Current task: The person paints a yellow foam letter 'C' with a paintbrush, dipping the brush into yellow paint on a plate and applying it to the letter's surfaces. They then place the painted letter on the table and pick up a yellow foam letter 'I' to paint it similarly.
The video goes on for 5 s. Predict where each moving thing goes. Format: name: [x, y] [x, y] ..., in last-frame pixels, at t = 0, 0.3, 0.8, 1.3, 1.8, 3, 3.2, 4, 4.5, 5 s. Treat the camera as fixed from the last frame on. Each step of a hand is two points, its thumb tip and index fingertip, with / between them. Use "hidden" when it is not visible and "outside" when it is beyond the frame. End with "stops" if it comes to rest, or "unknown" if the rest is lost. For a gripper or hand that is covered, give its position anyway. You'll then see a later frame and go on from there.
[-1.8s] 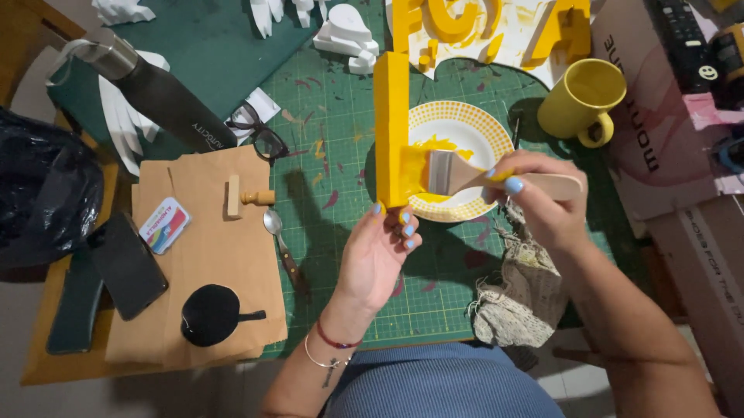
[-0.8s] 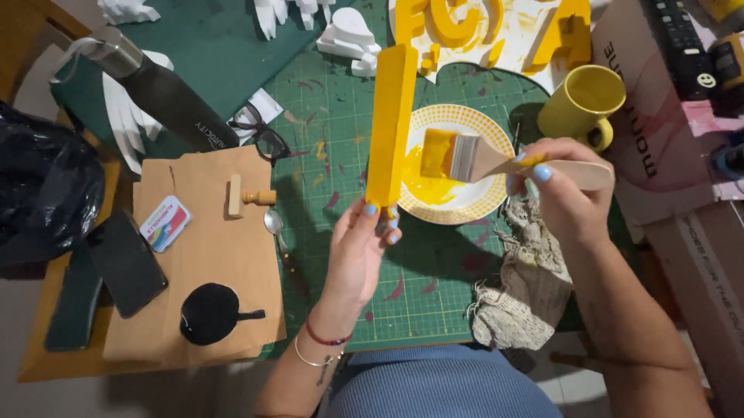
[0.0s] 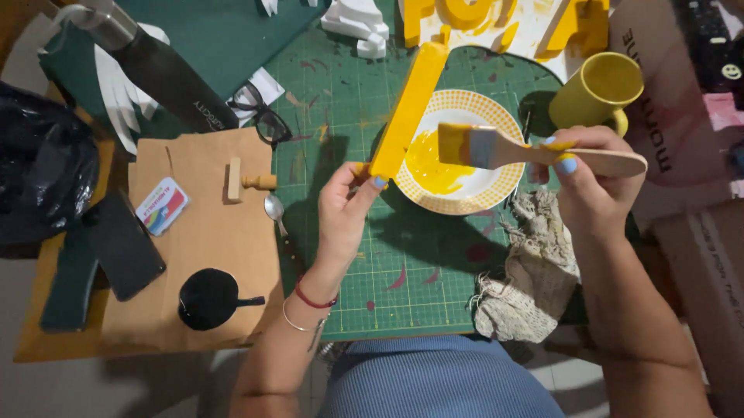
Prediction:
yellow foam letter I: [409, 111] [423, 119] [439, 137] [420, 126] [408, 121] [436, 151] [442, 155] [453, 159] [458, 155] [453, 140]
wooden-handled flat paintbrush: [532, 153] [500, 174] [505, 172] [526, 147] [475, 172] [493, 163] [491, 168] [495, 166] stops
left hand: [382, 177]/[382, 166] [400, 188]/[392, 176] [407, 199]/[394, 186] [396, 192]/[382, 181] [386, 181]/[370, 175] [410, 201]/[395, 193] [413, 207]/[395, 197] [416, 211]/[400, 200] [413, 204]/[405, 197] [411, 199]/[406, 192]
right hand: [564, 159]/[555, 141] [520, 172]/[509, 164] [526, 168]/[508, 162] [540, 144]/[529, 137] [480, 187]/[476, 175] [513, 168]/[496, 156] stops

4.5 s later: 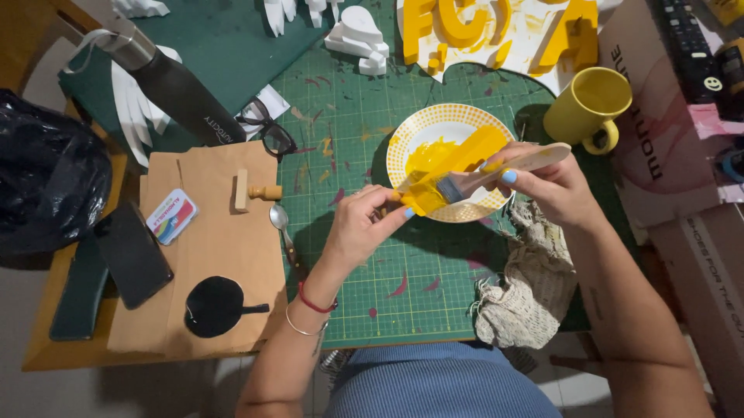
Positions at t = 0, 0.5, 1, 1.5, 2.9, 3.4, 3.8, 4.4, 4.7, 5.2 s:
yellow foam letter I: [456, 166] [450, 151] [451, 156] [449, 164] [458, 164] [444, 170] [434, 154] [433, 159] [425, 125] [528, 31]
wooden-handled flat paintbrush: [491, 175] [492, 172] [493, 176] [515, 149] [491, 177] [555, 126] [589, 115] [592, 109] [719, 91] outside
left hand: [413, 213]/[405, 206] [411, 208]/[406, 202] [414, 212]/[407, 206] [412, 211]/[409, 201] [416, 216]/[410, 211] [395, 206]/[398, 197] [383, 195]/[389, 187] [380, 197]/[387, 188] [382, 164]/[391, 168] [504, 50]/[493, 78]
right hand: [506, 178]/[492, 167] [507, 177]/[491, 168] [506, 179]/[490, 170] [531, 150]/[516, 142] [504, 178]/[490, 168] [572, 125]/[557, 113] [609, 111]/[596, 106] [609, 102]/[598, 95] outside/[743, 87] outside

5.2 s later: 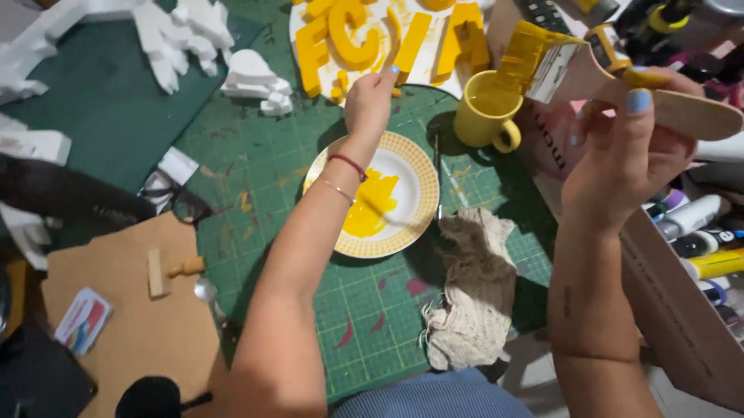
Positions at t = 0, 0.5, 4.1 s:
yellow foam letter I: [410, 46] [432, 41] [434, 42]
wooden-handled flat paintbrush: [622, 93] [647, 89] hidden
left hand: [392, 69]/[391, 96] [424, 64]/[410, 84] [428, 102]/[442, 91]
right hand: [640, 95]/[642, 84] [670, 98]/[669, 86] [472, 36]/[478, 31]

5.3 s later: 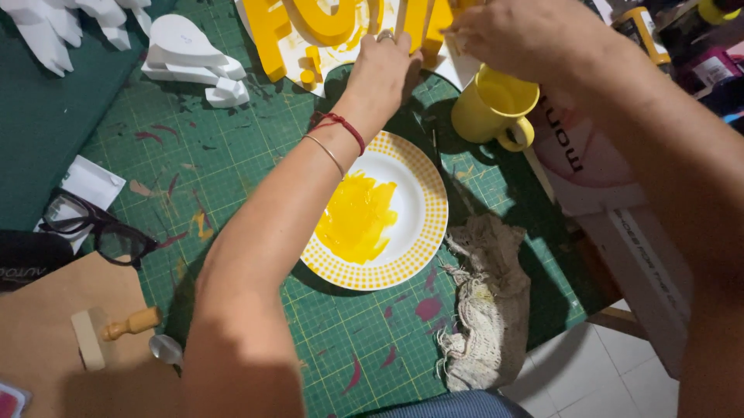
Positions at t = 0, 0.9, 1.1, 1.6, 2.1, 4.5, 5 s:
yellow foam letter I: [415, 20] [413, 18] [412, 16] [413, 13] [414, 12] [417, 3] outside
left hand: [399, 72]/[405, 56] [419, 85]/[411, 65] [406, 77]/[401, 70] [405, 75]/[393, 66] [398, 71]/[386, 71] [430, 98]/[432, 70] [393, 111]/[404, 91]
right hand: [467, 36]/[468, 37] [460, 37]/[452, 28] [457, 57]/[448, 52] [461, 44]/[462, 40] [482, 6]/outside unknown

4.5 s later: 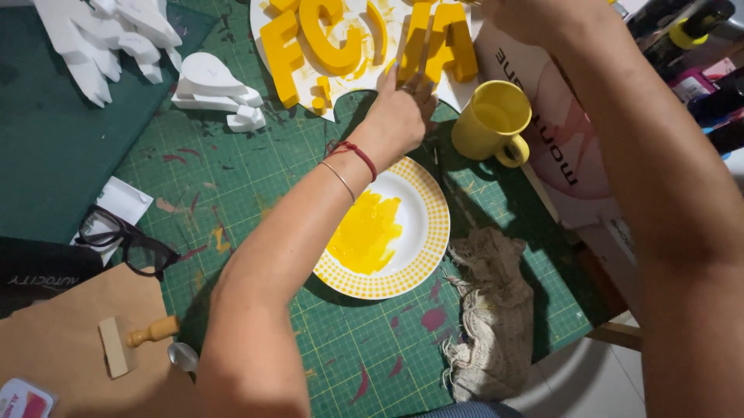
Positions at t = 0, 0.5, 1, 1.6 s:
left hand: [432, 123]/[433, 98] [396, 136]/[406, 117] [246, 51]/[246, 26] [263, 53]/[255, 45]

